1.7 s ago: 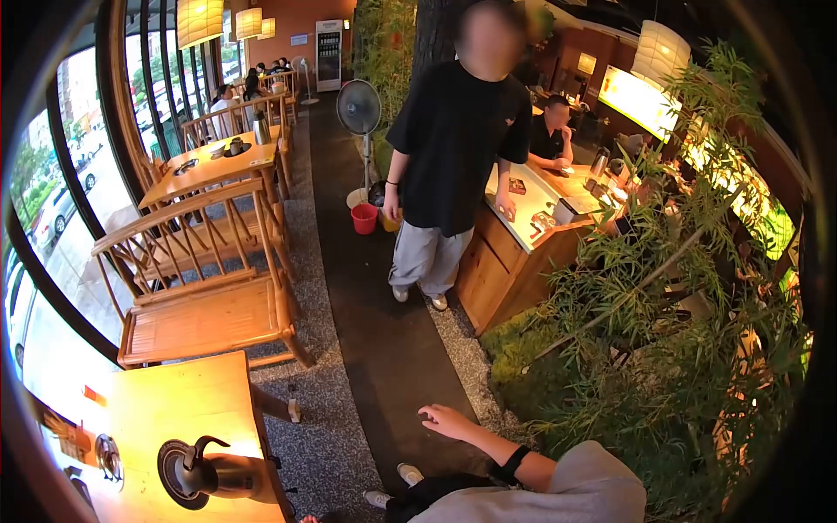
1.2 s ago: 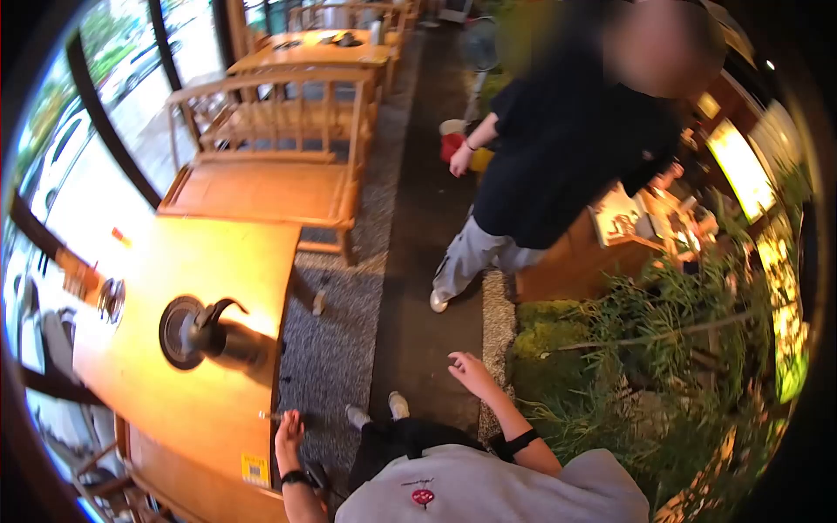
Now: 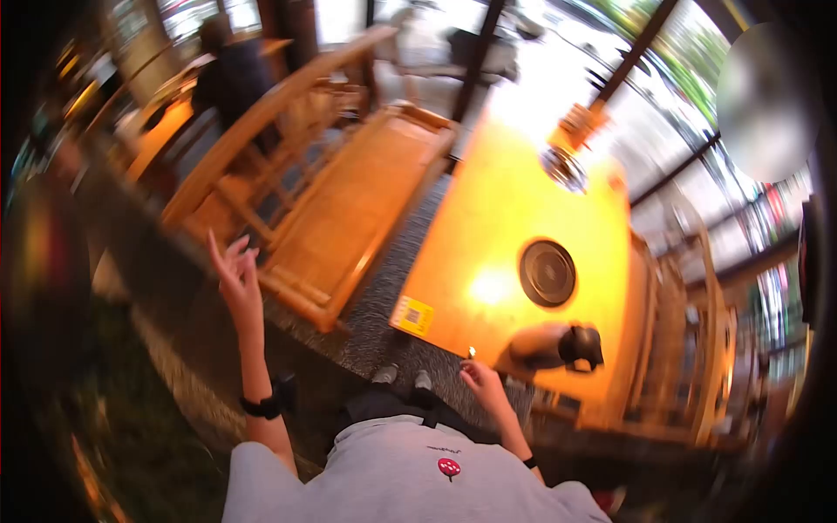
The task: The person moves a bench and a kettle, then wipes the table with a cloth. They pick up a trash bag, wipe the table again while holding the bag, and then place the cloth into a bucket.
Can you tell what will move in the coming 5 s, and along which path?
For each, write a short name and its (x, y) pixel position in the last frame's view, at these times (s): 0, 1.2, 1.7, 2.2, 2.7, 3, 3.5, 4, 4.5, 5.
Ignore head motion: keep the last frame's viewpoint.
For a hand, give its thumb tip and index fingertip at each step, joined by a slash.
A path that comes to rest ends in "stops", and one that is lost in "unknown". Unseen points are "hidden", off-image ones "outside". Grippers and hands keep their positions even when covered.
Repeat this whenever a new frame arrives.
steel kettle with black lid: (557, 348) (557, 348) (557, 348) (550, 350) (596, 360) (586, 352) (567, 338) (561, 333) (554, 337) (554, 337)
left hand: (248, 255)/(211, 232) (201, 330)/(156, 310) (454, 358)/(452, 351) (468, 371)/(461, 364) (451, 369)/(446, 363) (448, 362)/(443, 355) (453, 363)/(447, 356) (472, 379)/(467, 369) (482, 396)/(478, 385) (510, 364)/(505, 354)
right hand: (463, 375)/(465, 366) (470, 379)/(467, 369) (583, 357)/(591, 350) (568, 366)/(571, 371) (618, 378)/(616, 383) (605, 365)/(605, 376) (582, 357)/(581, 370) (578, 355)/(572, 369) (584, 369)/(578, 368) (575, 375)/(578, 371)

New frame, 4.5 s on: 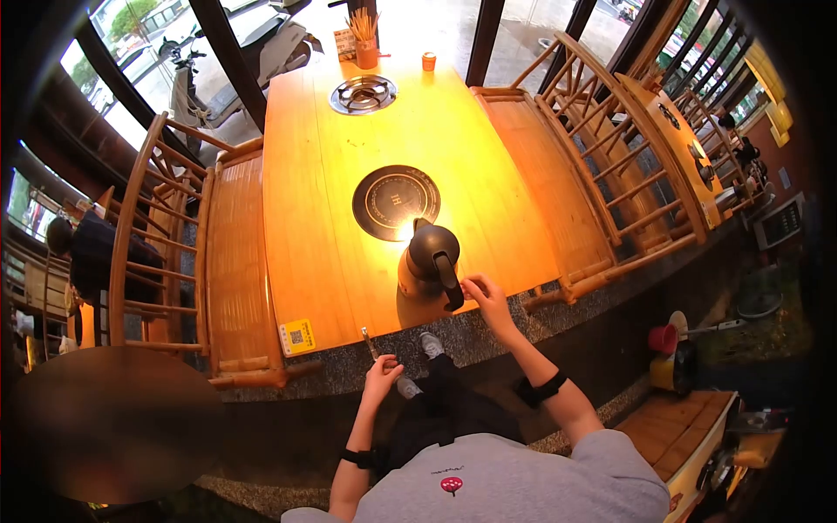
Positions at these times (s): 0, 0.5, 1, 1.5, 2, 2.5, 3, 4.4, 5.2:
left hand: (401, 367)/(394, 357) (401, 321)/(392, 314) (439, 331)/(439, 321) (493, 396)/(493, 387) (537, 426)/(537, 413) (505, 435)/(504, 422) (389, 486)/(376, 477) (415, 431)/(409, 418) (365, 493)/(353, 490)
right hand: (465, 283)/(461, 284) (450, 302)/(459, 290) (492, 328)/(502, 309) (554, 426)/(557, 423) (596, 444)/(597, 443) (592, 439)/(593, 437) (503, 447)/(505, 441) (546, 408)/(548, 404) (370, 345)/(377, 346)

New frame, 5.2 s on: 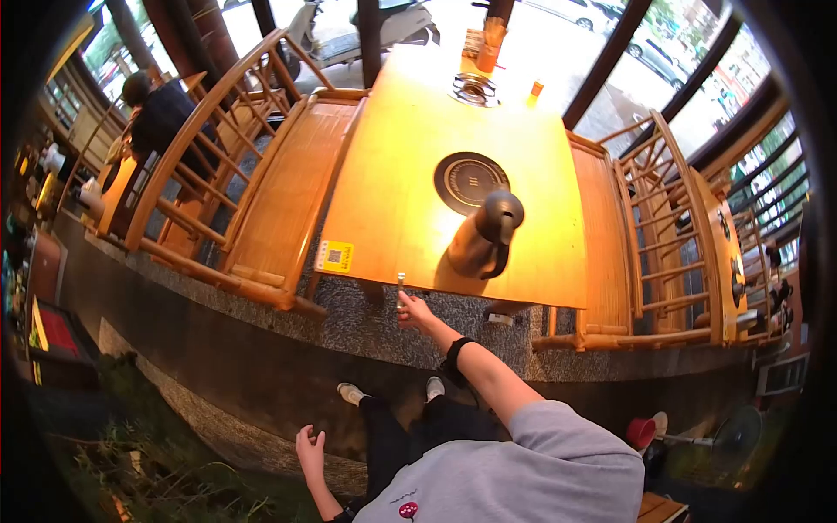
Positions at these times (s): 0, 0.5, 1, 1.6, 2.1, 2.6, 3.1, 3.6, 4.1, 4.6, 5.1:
wooden bench with spindle back: (268, 196) (268, 196) (268, 196) (268, 196) (268, 196) (268, 196) (247, 189) (269, 198) (277, 200) (278, 188) (275, 179)
left hand: (322, 433)/(311, 426) (248, 403)/(241, 395) (175, 292)/(166, 282) (143, 237)/(129, 237) (140, 233)/(125, 232) (138, 232)/(126, 230) (140, 231)/(127, 227) (140, 235)/(131, 233) (147, 238)/(138, 235) (150, 238)/(137, 237) (153, 233)/(136, 222)
right hand: (398, 292)/(401, 299) (397, 285)/(400, 296) (306, 294)/(310, 290) (314, 311)/(322, 310) (295, 360)/(299, 362) (307, 361)/(309, 363) (277, 293)/(295, 299) (277, 283)/(293, 288) (297, 284)/(309, 286) (281, 277)/(290, 277) (291, 303)/(301, 301)

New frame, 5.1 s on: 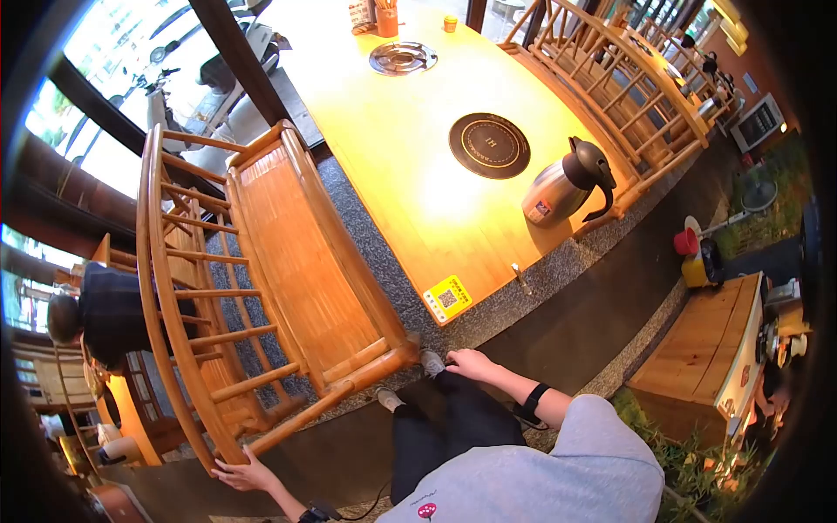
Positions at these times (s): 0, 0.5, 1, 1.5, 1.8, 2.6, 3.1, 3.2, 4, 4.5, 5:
left hand: (242, 446)/(217, 457) (380, 430)/(367, 418) outside outside outside outside outside outside (231, 440)/(203, 441) (226, 355)/(197, 349) (309, 314)/(288, 296)
right hand: (446, 370)/(448, 360) (408, 375)/(407, 360) (349, 497)/(341, 487) outside outside outside (328, 522)/(327, 515) (352, 515)/(352, 508) (480, 426)/(482, 417) (462, 389)/(466, 381) (469, 389)/(474, 384)

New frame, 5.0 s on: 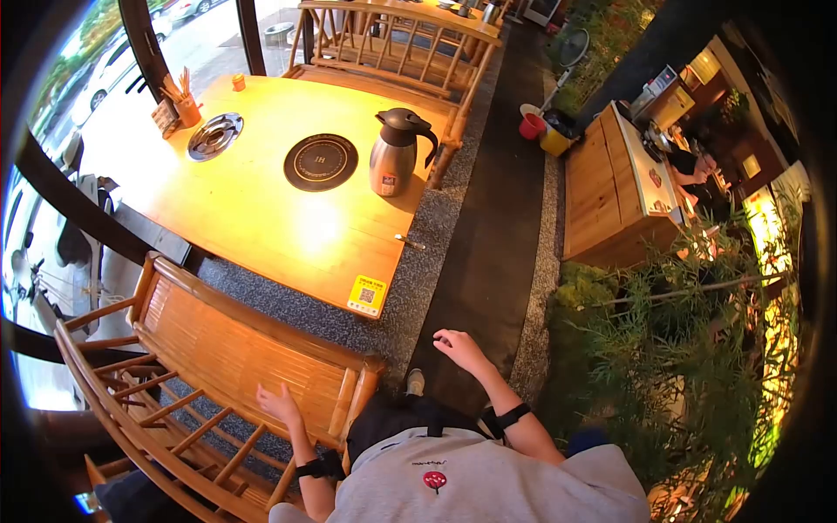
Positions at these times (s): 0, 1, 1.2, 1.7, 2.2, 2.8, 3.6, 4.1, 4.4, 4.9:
blue cloth: hidden (340, 212) (340, 212) (340, 212) (346, 234) (314, 262) (244, 242) (274, 235) (294, 244) (296, 245)
left hand: (282, 385)/(257, 384) (308, 394)/(289, 391) (306, 384)/(290, 380) (356, 240)/(341, 214) (361, 248)/(349, 231) (326, 265)/(309, 265) (227, 227)/(233, 226) (252, 207)/(262, 214) (275, 219)/(285, 226) (287, 220)/(293, 229)
right hand: (435, 343)/(436, 337) (419, 338)/(418, 331) (415, 326)/(415, 320) (432, 257)/(430, 255) (427, 235)/(425, 236) (382, 246)/(378, 246) (369, 244)/(370, 244) (399, 219)/(397, 218) (442, 212)/(440, 211) (467, 260)/(465, 264)

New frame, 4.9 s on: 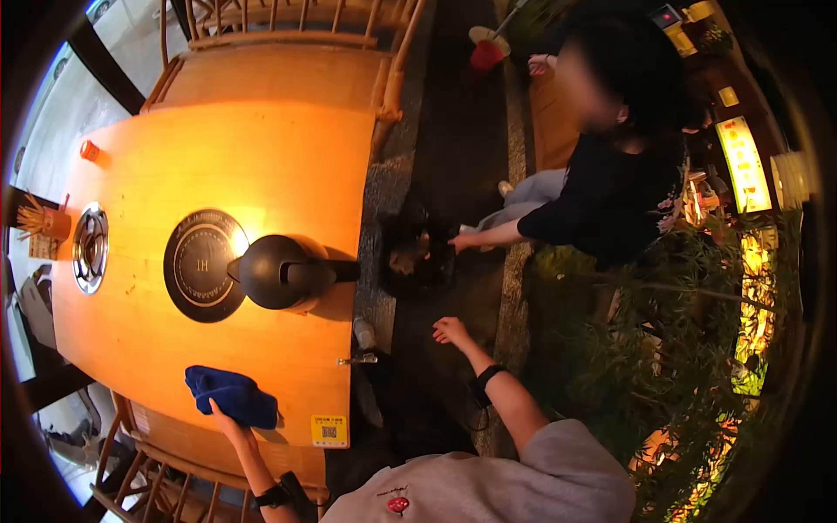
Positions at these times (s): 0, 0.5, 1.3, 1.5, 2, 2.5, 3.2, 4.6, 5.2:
blue cloth: (232, 396) (245, 415) (255, 414) (236, 410) (317, 422) (342, 393) (148, 421) (80, 331) (102, 310)
yellow bin with black trash bag: (417, 251) (417, 251) (379, 266) (382, 269) (382, 269) hidden hidden hidden hidden
left hand: (209, 399)/(219, 387) (215, 390)/(209, 401) (228, 381)/(224, 382) (219, 395)/(206, 400) (300, 457)/(301, 434) (308, 424)/(272, 405) (125, 425)/(128, 410) (83, 335)/(71, 325) (97, 327)/(85, 312)
right hand: (433, 322)/(432, 325) (425, 285)/(428, 291) (380, 310)/(376, 313) (379, 308)/(375, 317) (379, 353)/(363, 336) (342, 378)/(328, 370) (259, 425)/(253, 413) (172, 343)/(178, 337) (116, 348)/(119, 347)

